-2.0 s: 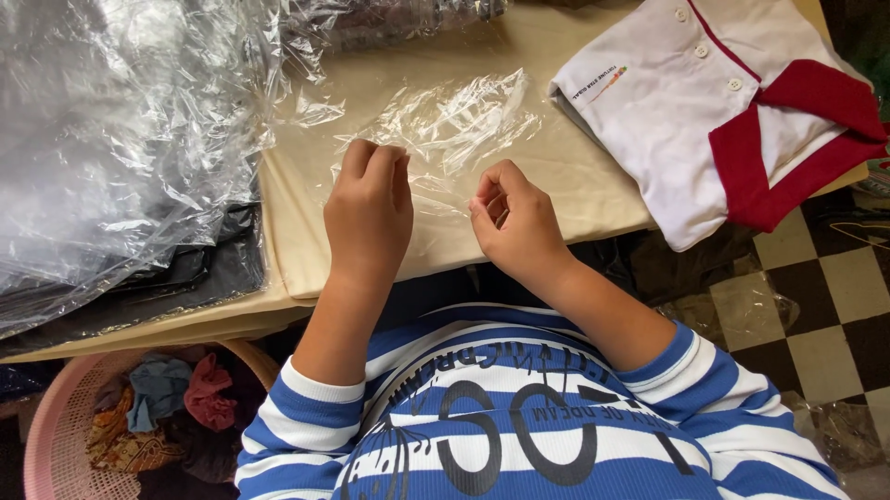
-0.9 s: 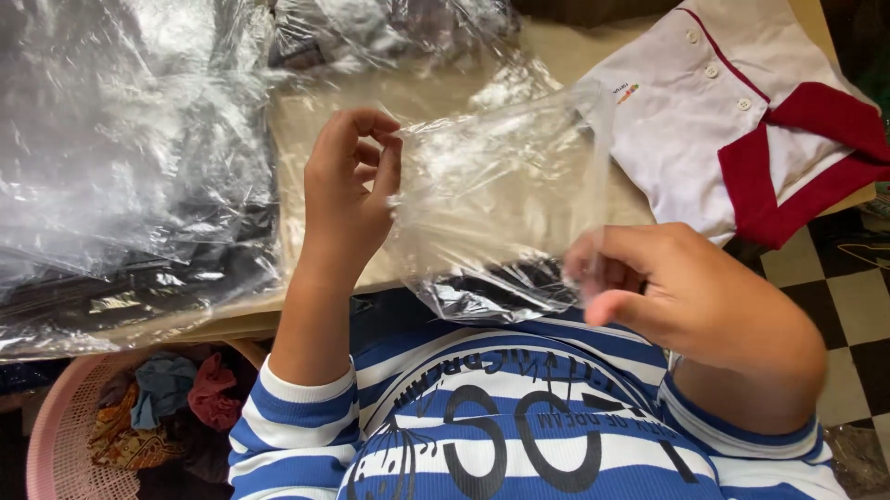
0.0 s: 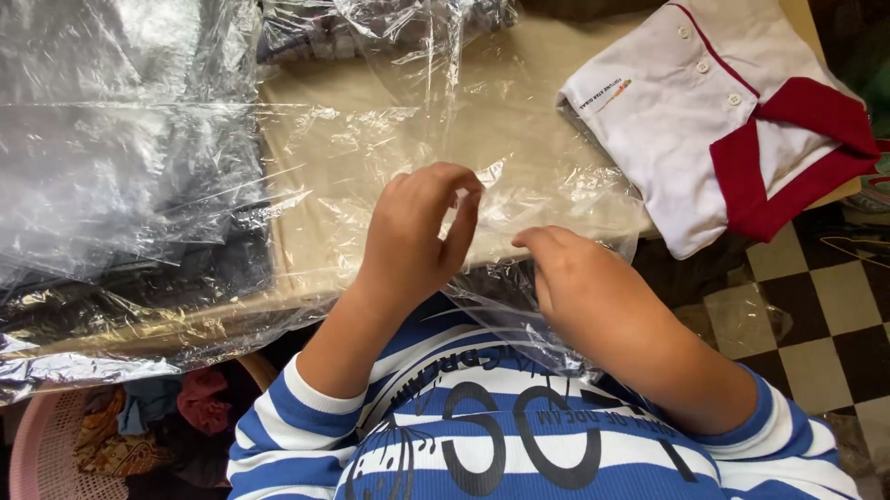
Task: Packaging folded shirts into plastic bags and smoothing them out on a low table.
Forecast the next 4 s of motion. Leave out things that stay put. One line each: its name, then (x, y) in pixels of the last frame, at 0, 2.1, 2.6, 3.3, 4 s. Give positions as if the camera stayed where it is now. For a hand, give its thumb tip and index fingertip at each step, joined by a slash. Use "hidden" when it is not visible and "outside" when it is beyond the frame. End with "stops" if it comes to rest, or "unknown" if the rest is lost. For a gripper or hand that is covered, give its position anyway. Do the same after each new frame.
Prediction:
clear plastic bag: (508, 208) (452, 175) (453, 194) (460, 195) (406, 124)
clear plastic bag: (209, 250) hidden outside hidden hidden
right hand: (545, 270)/(520, 240) (418, 199)/(446, 119) (407, 205)/(440, 134) (413, 204)/(445, 131) (384, 147)/(420, 50)

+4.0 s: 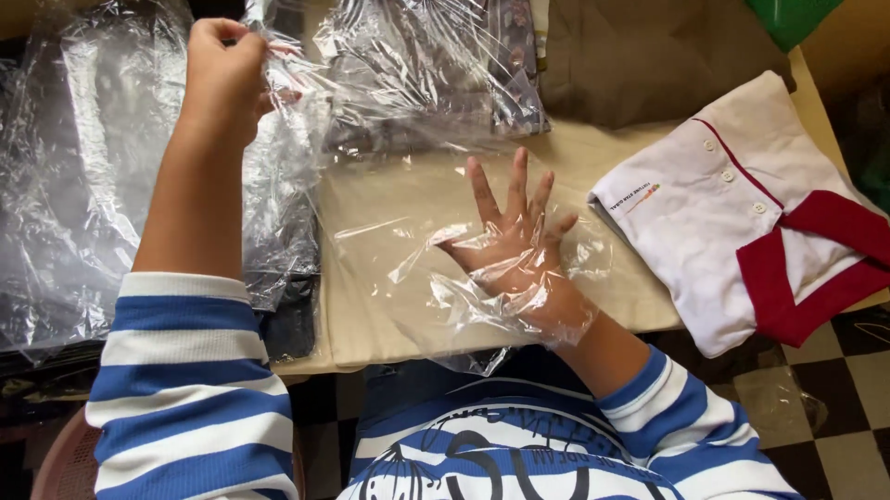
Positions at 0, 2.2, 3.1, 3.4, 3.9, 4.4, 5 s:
white polo shirt with red collar: (737, 215) (737, 215) (737, 215) (726, 217) (734, 262) (725, 274) (765, 240)
clear plastic bag: (452, 215) (449, 262) (429, 226) (438, 227) stops
left hand: (255, 39)/(243, 28) (443, 88)/(453, 36) (395, 87)/(389, 53) (595, 428)/(603, 400) (628, 329)/(636, 341) (627, 317)/(589, 274) (703, 321)/(715, 268)
right hand: (435, 248)/(471, 165) (534, 379)/(495, 335) (830, 177)/(846, 143) (793, 199)/(833, 178) (830, 283)/(882, 206) (785, 311)/(763, 292) (757, 285)/(748, 288)

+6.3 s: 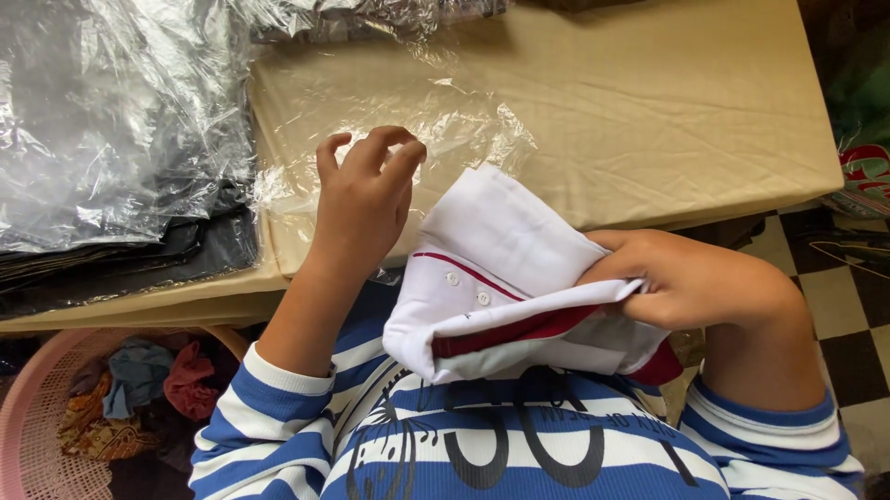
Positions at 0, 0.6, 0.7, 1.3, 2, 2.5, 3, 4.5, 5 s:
white polo shirt with red collar: (515, 285) (526, 223) (522, 222) (468, 185) (468, 192) (462, 178) (478, 183) (436, 161) (558, 119)
clear plastic bag: (403, 139) (391, 128) (389, 133) (372, 135) (374, 125) (429, 152) (426, 178) (432, 179) (573, 126)
left hand: (409, 169)/(420, 151) (347, 182)/(379, 163) (338, 201)/(358, 166) (425, 245)/(440, 190) (421, 219)/(443, 207) (515, 319)/(530, 323) (427, 230)/(429, 223) (700, 310)/(693, 311) (625, 420)/(639, 416)
right hand: (648, 305)/(577, 306) (615, 258)/(581, 261) (610, 256)/(576, 257) (526, 247)/(509, 237) (529, 252)/(508, 243) (535, 253)/(515, 215) (518, 236)/(523, 235) (504, 233)/(522, 193) (601, 183)/(576, 186)

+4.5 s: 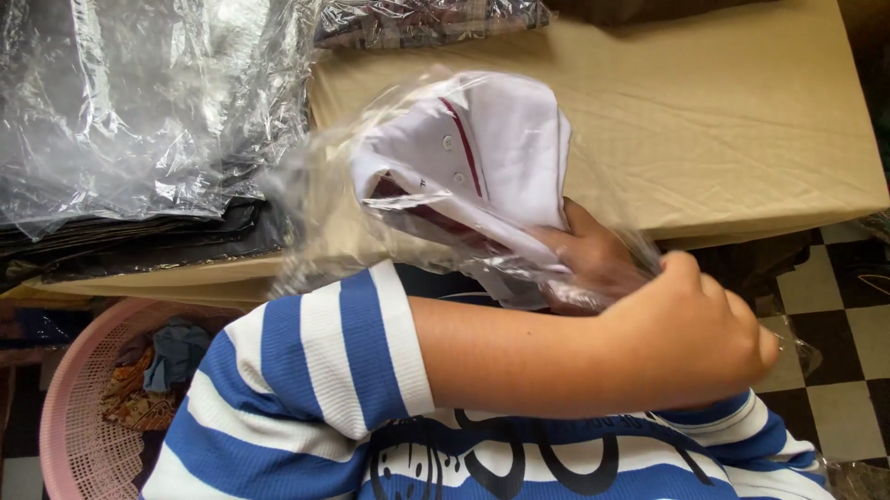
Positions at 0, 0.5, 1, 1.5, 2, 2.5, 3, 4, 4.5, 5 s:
white polo shirt with red collar: (470, 174) (590, 136) (604, 156) (592, 171) (608, 168) (657, 112) (560, 114) (491, 146) (496, 102) (475, 79)
clear plastic bag: (466, 187) (604, 144) (623, 132) (609, 147) (616, 150) (675, 157) (604, 147) (568, 155) (558, 133) (540, 121)
left hand: (727, 325)/(720, 325) (647, 415)/(662, 410) (521, 259)/(525, 217) (501, 218)/(510, 212) (497, 265)/(499, 268) (618, 379)/(616, 321) (639, 292)/(645, 297) (389, 31)/(390, 37) (716, 331)/(713, 231) (665, 254)/(671, 244)
right hand: (531, 245)/(551, 209) (630, 199)/(605, 203) (625, 224)/(606, 198) (616, 240)/(601, 223) (617, 235)/(613, 206) (617, 189)/(637, 168) (596, 158)/(588, 124) (558, 201)/(558, 170) (567, 162)/(583, 142) (546, 139)/(540, 100)

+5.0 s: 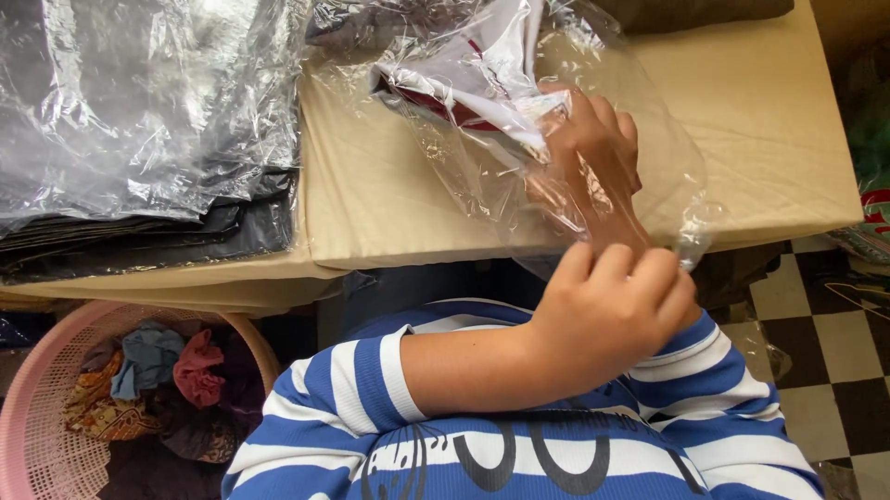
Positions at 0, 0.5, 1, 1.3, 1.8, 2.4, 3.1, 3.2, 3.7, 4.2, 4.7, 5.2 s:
white polo shirt with red collar: (476, 81) (477, 72) (590, 58) (609, 62) (590, 62) (561, 131) (544, 133) (550, 139) (544, 128) (549, 130) (549, 136) (525, 144)
clear plastic bag: (542, 132) (569, 162) (632, 190) (642, 196) (630, 210) (600, 216) (575, 195) (581, 197) (571, 192) (575, 195) (574, 198) (535, 196)
left hand: (665, 280)/(672, 271) (724, 426)/(765, 410) (561, 329)/(544, 288) (584, 341)/(546, 286) (575, 376)/(586, 368) (570, 378)/(576, 367) (546, 379)/(551, 373) (544, 380)/(551, 374) (538, 381)/(542, 353) (492, 259)/(507, 272) (501, 247)/(513, 262) (422, 238)/(446, 247)
right hand: (546, 148)/(542, 108) (533, 148)/(535, 113) (603, 111)/(625, 87) (634, 102)/(658, 78) (614, 133)/(634, 83) (498, 224)/(534, 148) (514, 199)/(511, 146) (510, 225)/(527, 150) (533, 212)/(549, 135) (514, 244)/(556, 163) (526, 257)/(564, 184) (627, 433)/(579, 384)

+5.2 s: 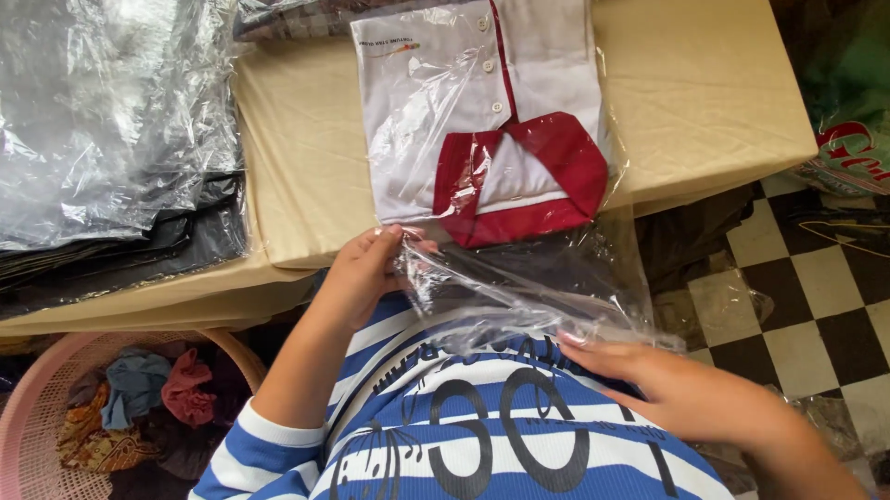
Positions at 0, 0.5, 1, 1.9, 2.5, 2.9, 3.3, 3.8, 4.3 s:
white polo shirt with red collar: (484, 122) (489, 129) (482, 128) (485, 131) (491, 141) (491, 154) (545, 171) (481, 128) (494, 143)
clear plastic bag: (501, 174) (506, 191) (502, 191) (497, 205) (502, 209) (503, 215) (533, 221) (482, 111) (495, 114)
left hand: (394, 230)/(419, 236) (373, 226)/(403, 241) (383, 280)/(389, 264) (367, 236)/(398, 254) (395, 249)/(419, 262) (409, 248)/(416, 249) (343, 167)/(329, 198) (351, 16)/(356, 31) (395, 67)/outside
right hand: (618, 394)/(567, 353) (836, 451)/(775, 404) (662, 279)/(639, 266) (622, 209)/(601, 223) (614, 225)/(592, 231) (623, 248)/(617, 244) (805, 137)/(797, 103) outside (600, 99)/(581, 9)

